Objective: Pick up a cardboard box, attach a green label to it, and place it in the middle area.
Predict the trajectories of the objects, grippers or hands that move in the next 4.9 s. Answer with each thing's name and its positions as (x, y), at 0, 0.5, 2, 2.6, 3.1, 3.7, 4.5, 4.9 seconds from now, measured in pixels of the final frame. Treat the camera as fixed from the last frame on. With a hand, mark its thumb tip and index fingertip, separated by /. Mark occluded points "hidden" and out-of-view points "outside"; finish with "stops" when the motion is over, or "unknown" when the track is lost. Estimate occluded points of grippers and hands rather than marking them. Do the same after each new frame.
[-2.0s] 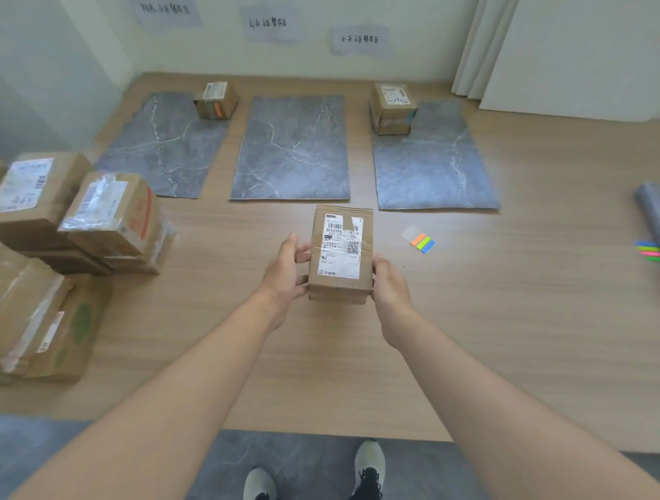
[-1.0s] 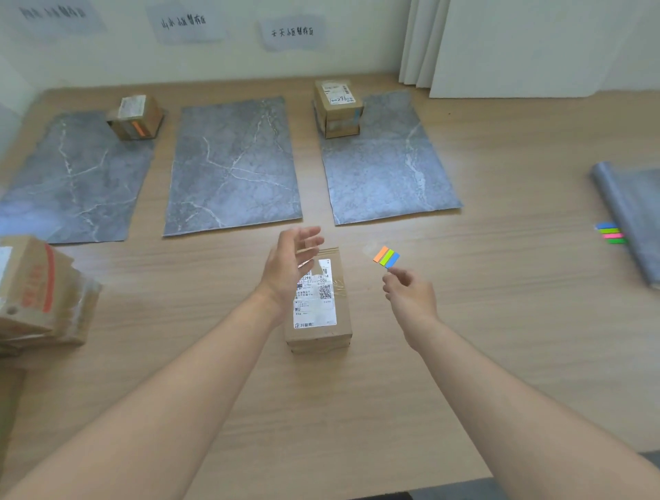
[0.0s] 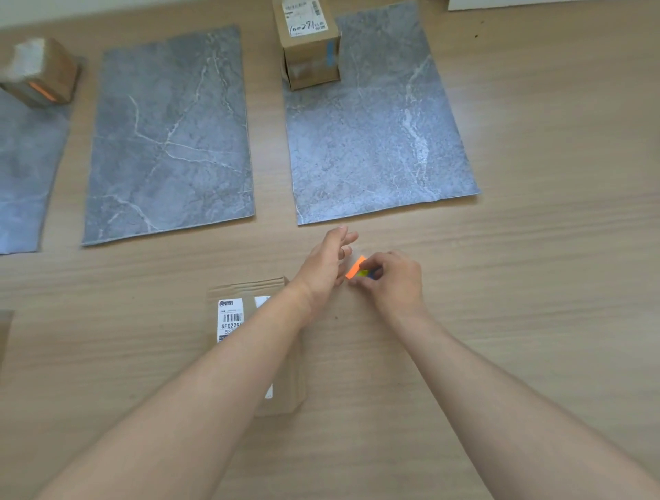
cardboard box with white QR shipping label: (253, 335) (253, 335) (253, 335) (253, 335) (253, 335) (257, 347) outside hidden
green sticky label: (363, 272) (359, 276) (255, 451) (277, 429) (274, 424) (269, 436) outside hidden
left hand: (343, 227)/(360, 234) (348, 227)/(364, 240) (243, 459)/(245, 460) (274, 427)/(276, 432) (267, 426)/(268, 434) (168, 414)/(209, 389) unknown
right hand: (350, 280)/(359, 271) (368, 271)/(372, 277) (257, 476)/(259, 465) (287, 427)/(284, 425) (287, 409)/(289, 420) (287, 389)/(265, 381) unknown

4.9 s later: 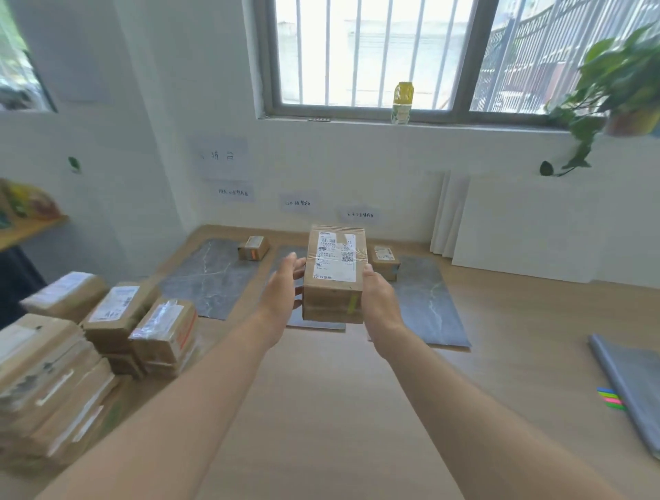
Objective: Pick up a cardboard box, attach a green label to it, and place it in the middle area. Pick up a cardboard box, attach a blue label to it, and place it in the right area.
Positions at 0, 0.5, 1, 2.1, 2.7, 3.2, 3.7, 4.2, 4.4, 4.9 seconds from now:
cardboard box with white QR shipping label: (335, 272) (310, 264) (281, 243) (284, 249) stops
green sticky label: (352, 306) (327, 288) (286, 262) stops
left hand: (291, 254)/(318, 261) (272, 246)/(292, 251) (251, 227)/(264, 232) (268, 243)/(274, 244) (260, 222)/(261, 228) (234, 204)/(245, 207) (180, 224)/(199, 227) (115, 270)/(137, 272) (111, 287)/(133, 288) (118, 306)/(141, 310)
right hand: (370, 266)/(353, 271) (340, 255)/(324, 259) (294, 233)/(285, 241) (292, 244)/(285, 246) (283, 225)/(278, 231) (264, 208)/(263, 223) (230, 230)/(221, 240) (183, 270)/(176, 277) (176, 290)/(176, 302) (170, 317)/(161, 332)

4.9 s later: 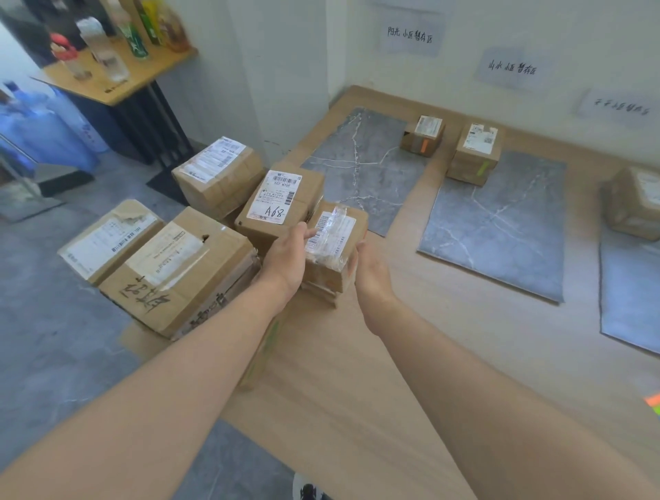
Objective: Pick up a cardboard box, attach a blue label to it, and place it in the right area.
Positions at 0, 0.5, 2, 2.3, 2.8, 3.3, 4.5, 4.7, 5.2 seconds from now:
cardboard box with clear tape and red print: (333, 245) (338, 245) (556, 400) (547, 420) (541, 414) stops
left hand: (303, 221)/(325, 229) (301, 217)/(323, 235) (562, 401)/(579, 414) (551, 422)/(572, 440) (541, 419)/(522, 412) (641, 400)/(605, 382) outside outside outside
right hand: (364, 250)/(344, 264) (368, 247)/(347, 253) outside/(624, 461) (640, 492)/(605, 475) outside outside outside outside outside

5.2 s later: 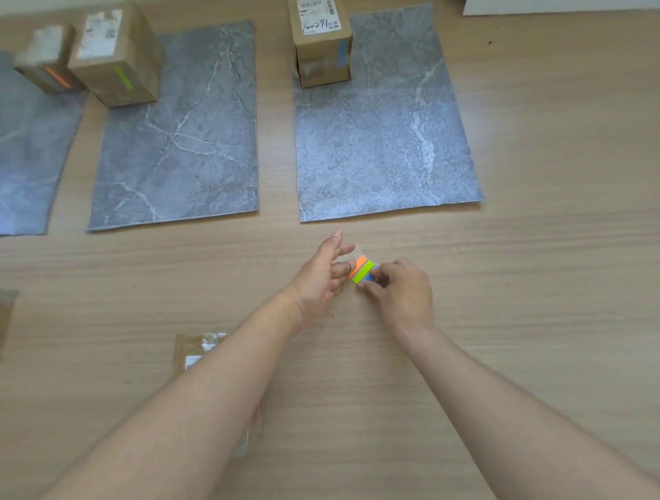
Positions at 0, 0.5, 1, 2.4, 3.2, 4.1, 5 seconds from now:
cardboard box with clear tape and red print: (204, 356) (204, 356) (204, 356) (204, 356) (204, 356) (204, 356) (164, 404)
blue sticky label: (370, 275) (366, 282) (373, 275) (248, 490) (226, 469) (228, 451) outside
left hand: (340, 232)/(357, 246) (341, 234)/(357, 246) (345, 233)/(361, 248) outside (219, 479)/(224, 490) (147, 459)/(162, 463) outside/(60, 455)
right hand: (360, 283)/(371, 281) (367, 273)/(375, 280) (385, 273)/(384, 276) outside/(266, 498) (240, 485)/(218, 452) (249, 443)/(226, 456) outside/(126, 489)

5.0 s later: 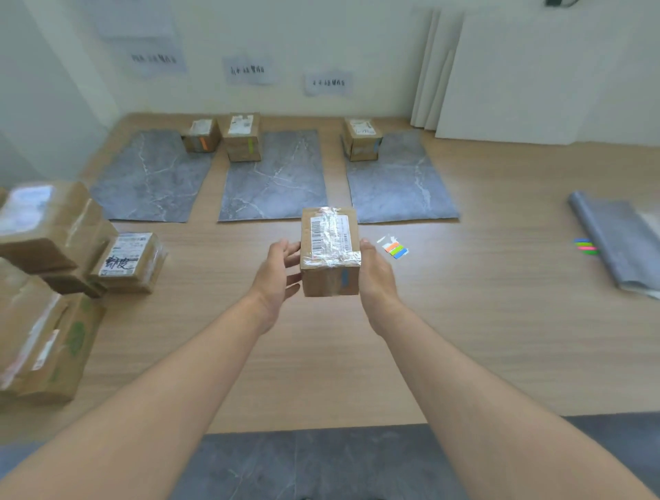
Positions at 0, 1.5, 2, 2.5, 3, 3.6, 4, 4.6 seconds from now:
cardboard box with clear tape and red print: (331, 250) (445, 54) (444, 59) (408, 106) (395, 135) (390, 136) stops
blue sticky label: (344, 277) (465, 76) (459, 73) (419, 119) (405, 145) (398, 146) stops
left hand: (285, 241)/(309, 242) (434, 3)/(452, 24) (431, 23)/(441, 43) (402, 82)/(411, 94) (394, 104)/(393, 128) (373, 105)/(377, 122) (385, 72)/(378, 91) (392, 37)/(386, 65)
right hand: (365, 241)/(344, 249) (512, 25)/(487, 43) (488, 34)/(467, 48) (432, 91)/(421, 99) (416, 125)/(404, 130) (417, 120)/(411, 128) (429, 87)/(420, 99) (454, 47)/(434, 65)

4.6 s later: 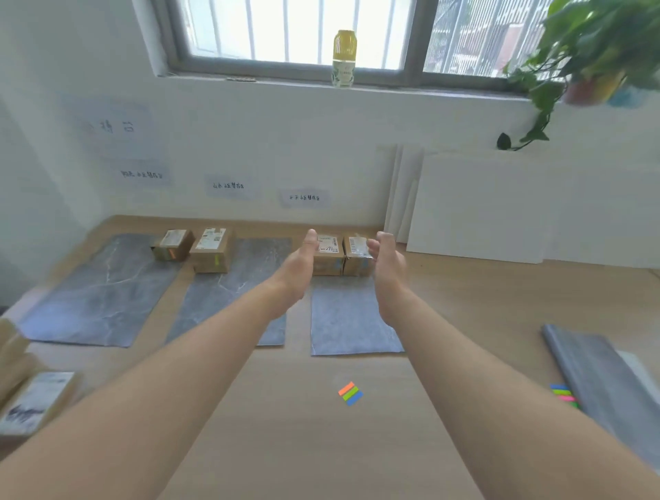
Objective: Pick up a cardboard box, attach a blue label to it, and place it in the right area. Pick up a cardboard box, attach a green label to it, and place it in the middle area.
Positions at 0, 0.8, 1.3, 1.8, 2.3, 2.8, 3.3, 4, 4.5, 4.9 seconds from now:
small cardboard box with black scribble on its label: (37, 406) (37, 406) (37, 406) (37, 406) (37, 406) (31, 405) (62, 399) (121, 405) (246, 426) (284, 448)
left hand: (311, 229)/(317, 240) outside/(57, 392) outside outside outside outside/(1, 404) (1, 390)/(33, 404) (55, 380)/(96, 397) (197, 406)/(228, 418) (241, 434)/(264, 443)
right hand: (375, 238)/(360, 246) (158, 362)/(143, 369) outside (41, 407)/(35, 417) (69, 397)/(56, 407) (66, 395)/(40, 403) (84, 382)/(60, 398) (143, 410)/(119, 406) (272, 438)/(256, 424) (311, 454)/(292, 445)

